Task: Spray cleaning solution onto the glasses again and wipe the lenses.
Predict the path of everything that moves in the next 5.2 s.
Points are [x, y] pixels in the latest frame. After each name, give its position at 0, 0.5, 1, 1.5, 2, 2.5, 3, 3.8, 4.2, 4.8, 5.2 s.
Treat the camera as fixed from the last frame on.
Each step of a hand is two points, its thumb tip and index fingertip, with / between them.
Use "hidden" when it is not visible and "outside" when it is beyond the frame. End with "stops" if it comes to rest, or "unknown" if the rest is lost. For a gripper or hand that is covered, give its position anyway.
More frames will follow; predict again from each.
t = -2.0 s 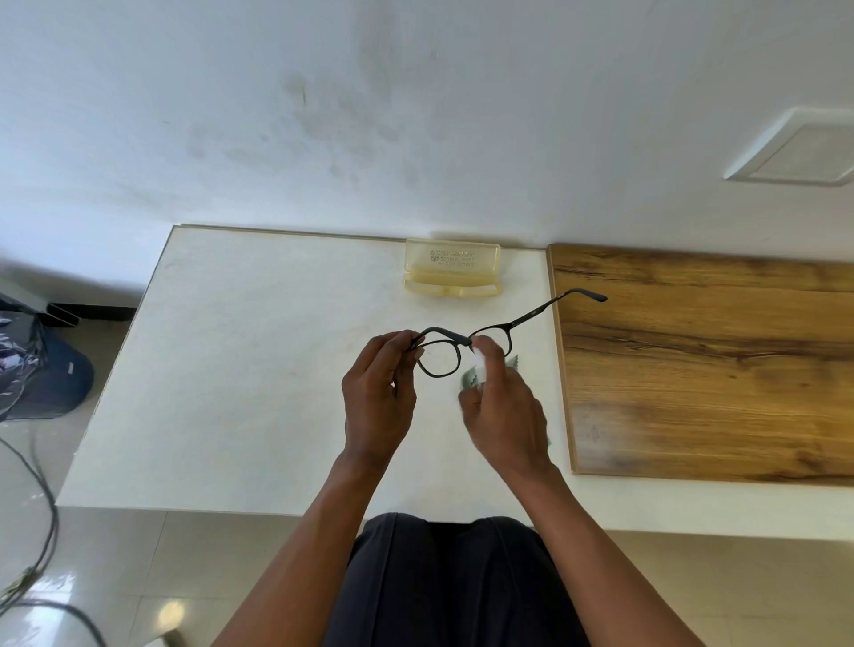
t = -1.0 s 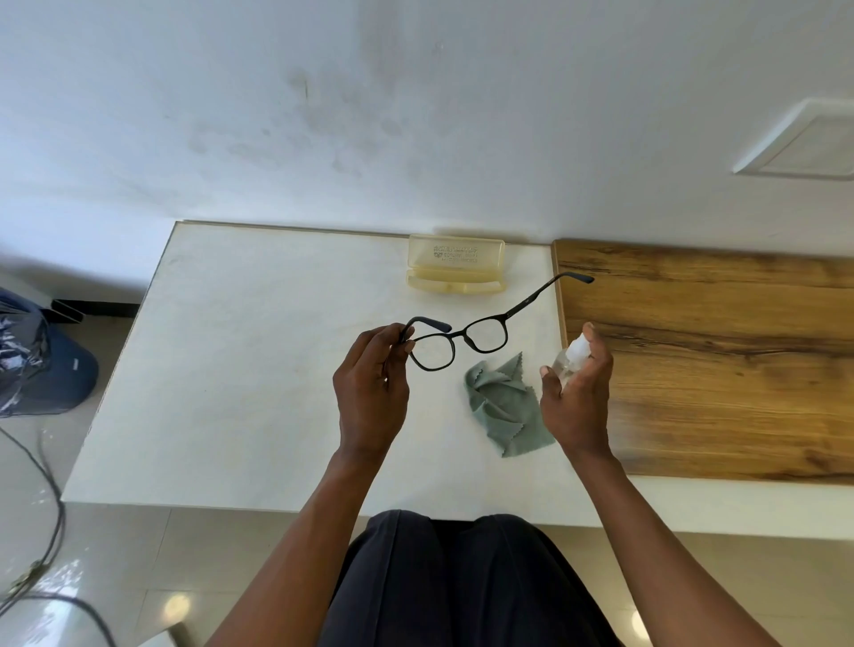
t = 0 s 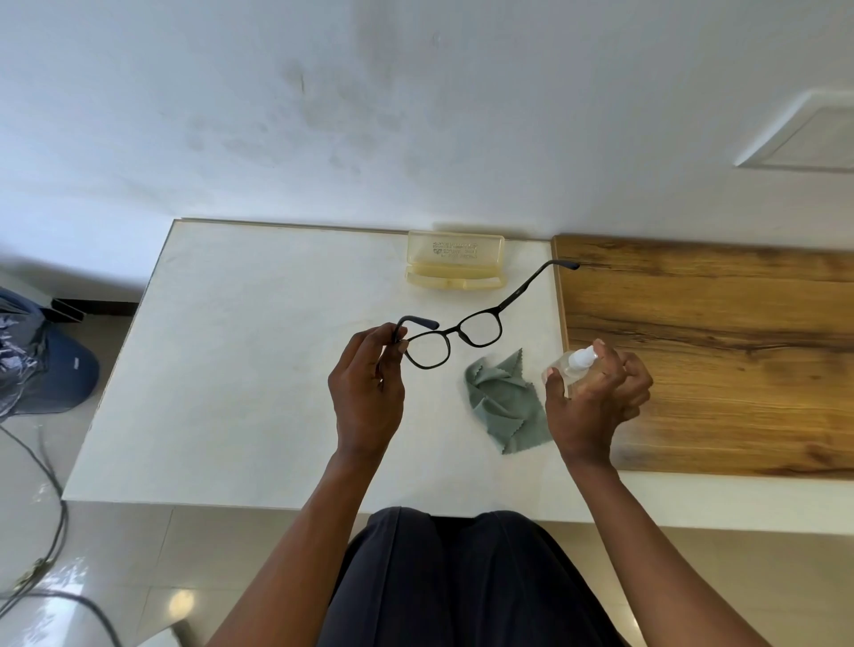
black-framed glasses: [454, 334] [455, 337] [448, 336] [461, 341] [470, 337] [477, 333] [477, 331] [477, 335] [480, 337] [474, 343] [479, 350]
green cleaning cloth: [506, 400] [499, 390] [495, 383] [446, 358] [441, 373] [451, 356] [461, 361] [454, 369] [451, 347] [449, 369] [452, 355]
left hand: [392, 342]/[398, 328] [392, 343]/[396, 330] [387, 344]/[389, 332] [395, 342]/[398, 328] [398, 341]/[405, 328] [405, 334]/[413, 320] [412, 335]/[415, 323] [410, 337]/[415, 323] [406, 338]/[415, 325] [403, 341]/[413, 329] [398, 343]/[411, 332]
right hand: [553, 370]/[595, 345] [484, 426]/[495, 412] [474, 398]/[484, 411] [433, 363]/[439, 351] [450, 377]/[442, 361] [443, 371]/[439, 337] [457, 364]/[466, 351] [461, 370]/[465, 358] [441, 367]/[445, 341] [457, 377]/[464, 362] [437, 376]/[436, 345]

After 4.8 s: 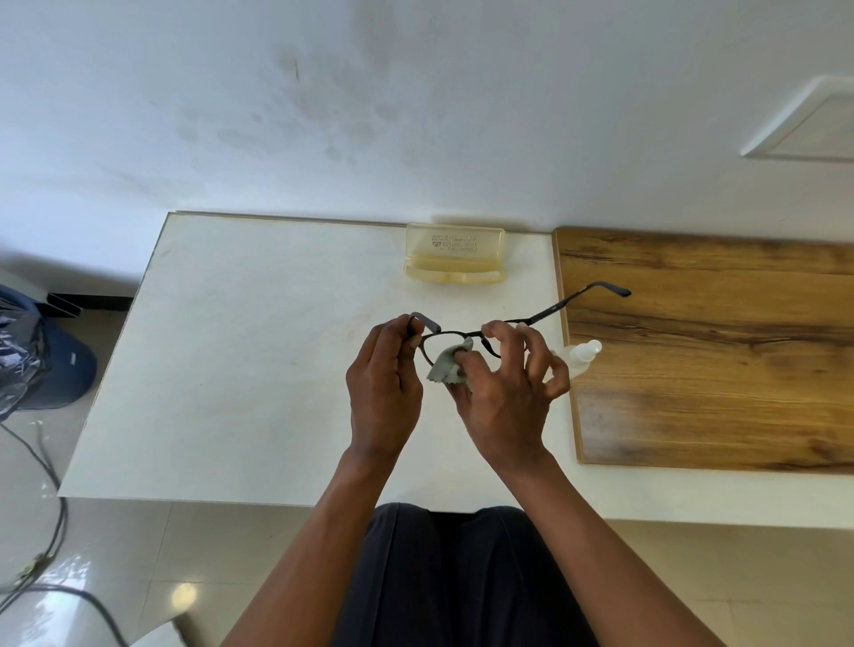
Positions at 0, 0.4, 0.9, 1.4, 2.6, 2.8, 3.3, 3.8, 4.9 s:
green cleaning cloth: [448, 364] [452, 350] [444, 356] [447, 354] [518, 365] [498, 337] [495, 350] [495, 359] [503, 352]
left hand: [402, 336]/[412, 323] [397, 337]/[410, 326] [402, 338]/[407, 321] [395, 339]/[404, 323] [403, 344]/[409, 334] [403, 347]/[409, 337] [397, 345]/[401, 336] [395, 347]/[401, 337] [387, 349]/[400, 339]
right hand: [457, 372]/[464, 357] [436, 371]/[436, 340] [446, 371]/[459, 352] [433, 376]/[430, 348] [517, 336]/[523, 336] [500, 350]/[499, 338] [489, 372]/[500, 345] [504, 375]/[503, 339] [492, 365]/[487, 330]

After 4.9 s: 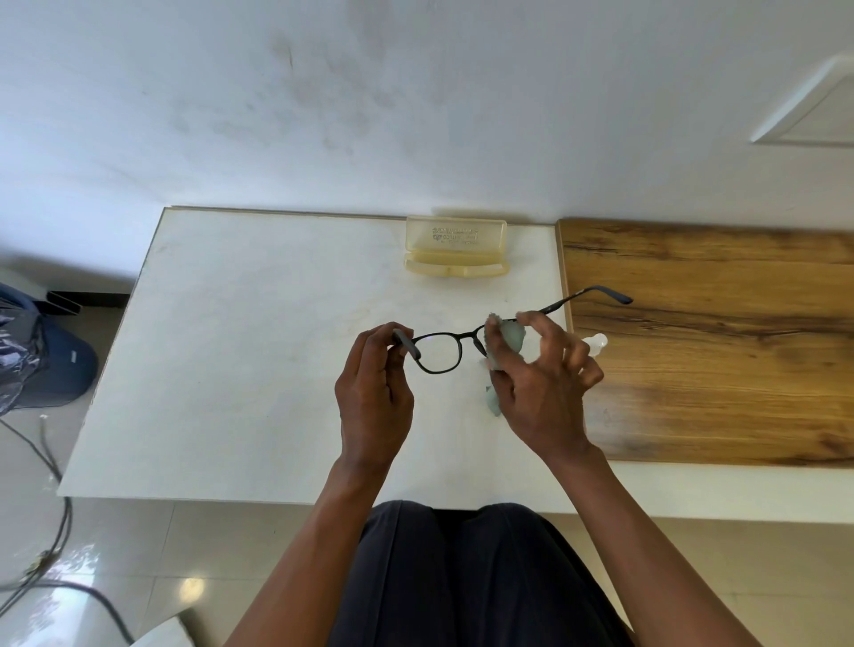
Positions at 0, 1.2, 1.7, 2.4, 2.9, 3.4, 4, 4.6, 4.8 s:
green cleaning cloth: [506, 347] [504, 365] [505, 367] [502, 372] [501, 353] [500, 368] [502, 347] [503, 380] [504, 381]
right hand: [495, 360]/[490, 324] [495, 362]/[492, 349] [501, 366]/[514, 334] [496, 359]/[497, 357] [495, 362]/[501, 323] [492, 365]/[493, 359] [491, 361]/[487, 321] [509, 361]/[502, 347] [518, 360]/[510, 344]

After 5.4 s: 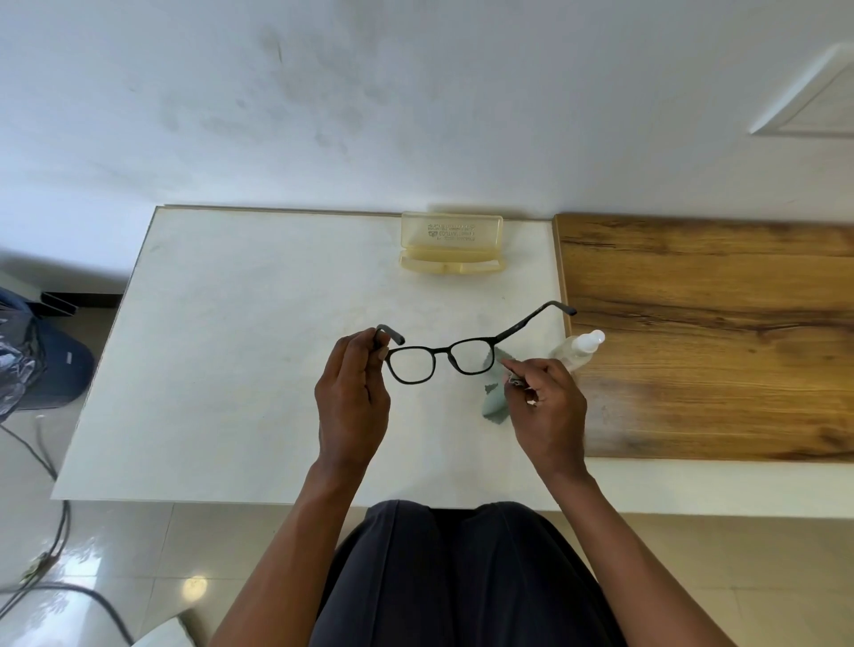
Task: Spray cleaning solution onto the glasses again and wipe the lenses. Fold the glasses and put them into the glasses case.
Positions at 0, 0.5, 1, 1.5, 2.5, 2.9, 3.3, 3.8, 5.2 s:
black-framed glasses: [442, 354] [441, 345] [448, 345] [459, 344] [455, 354] [459, 357] [460, 358] [434, 360] [444, 329]
left hand: [369, 346]/[378, 337] [366, 342]/[373, 330] [374, 331]/[377, 307] [391, 352]/[430, 320] [396, 348]/[399, 344] [402, 346]/[404, 344] [408, 349]/[408, 347] [423, 340]/[421, 340] [387, 337]/[383, 324]
right hand: [511, 381]/[507, 356] [514, 345]/[523, 327] [519, 327]/[516, 314] [529, 326]/[530, 307] [509, 342]/[507, 324] [495, 357]/[483, 334] [487, 357]/[486, 328] [420, 384]/[432, 328] [500, 329]/[502, 308]

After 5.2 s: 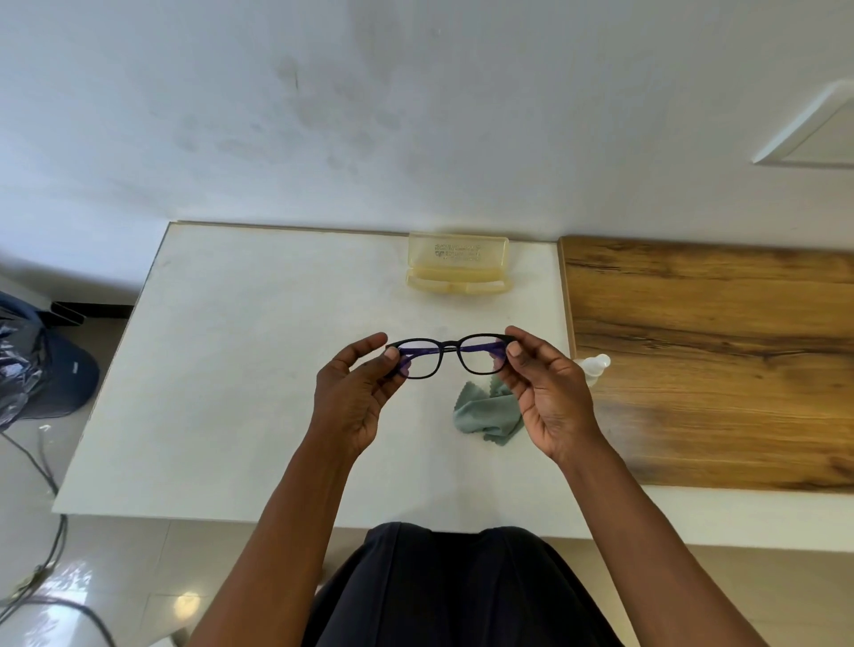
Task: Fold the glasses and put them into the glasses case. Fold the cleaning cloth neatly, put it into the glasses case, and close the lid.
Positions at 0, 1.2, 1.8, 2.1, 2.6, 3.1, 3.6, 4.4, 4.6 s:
black-framed glasses: [450, 350] [462, 264] [459, 283] [459, 282] [459, 285] [459, 276] stops
green cleaning cloth: [488, 411] [488, 411] [488, 411] [488, 411] [488, 411] [488, 411] [488, 411] [482, 400] [467, 384]
left hand: [392, 356]/[388, 343] [422, 261]/[415, 251] [418, 281]/[408, 273] [419, 282]/[408, 270] [418, 282]/[412, 271] [412, 272]/[413, 279] [406, 278]/[406, 281] [446, 365]/[448, 371] [407, 349]/[405, 356]
right hand: [506, 351]/[507, 329] [506, 263]/[510, 254] [509, 286]/[510, 262] [504, 287]/[505, 272] [502, 293]/[503, 279] [506, 286]/[511, 275] [504, 292]/[510, 276] [511, 376]/[505, 371] [508, 356]/[503, 355]

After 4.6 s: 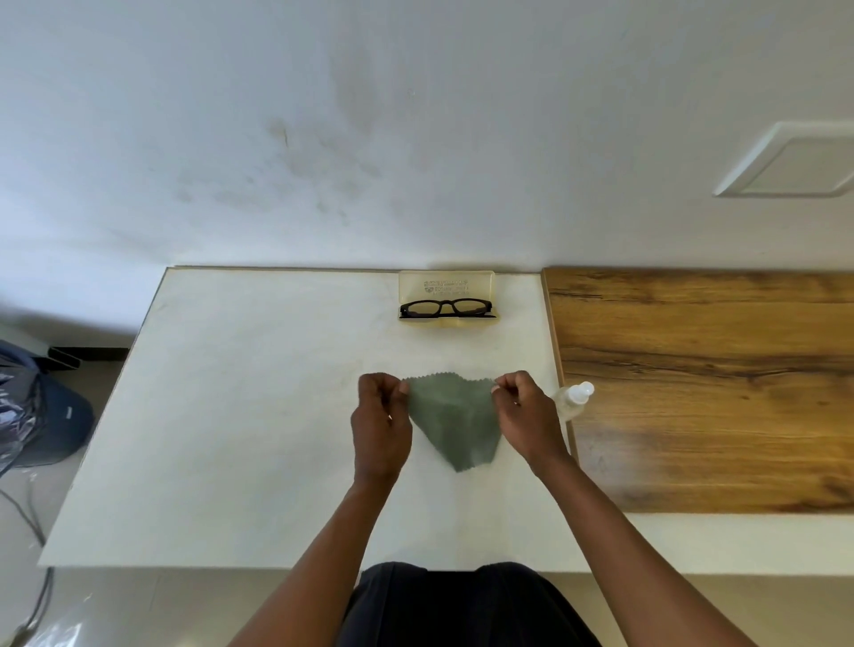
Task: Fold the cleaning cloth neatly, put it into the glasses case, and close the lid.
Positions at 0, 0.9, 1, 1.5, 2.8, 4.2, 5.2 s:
green cleaning cloth: [455, 416] [441, 418] [442, 417] [451, 410] [444, 420] [444, 417] [446, 390]
left hand: [397, 384]/[394, 391] [395, 433]/[387, 418] [391, 424]/[388, 407] [408, 406]/[412, 369] [408, 458]/[391, 469] [408, 449]/[407, 446] [402, 367]/[393, 377]
right hand: [496, 386]/[491, 386] [481, 373]/[478, 357] [485, 398]/[485, 383] [441, 442]/[474, 385] [477, 457]/[494, 464] [487, 457]/[485, 449] [481, 372]/[489, 352]

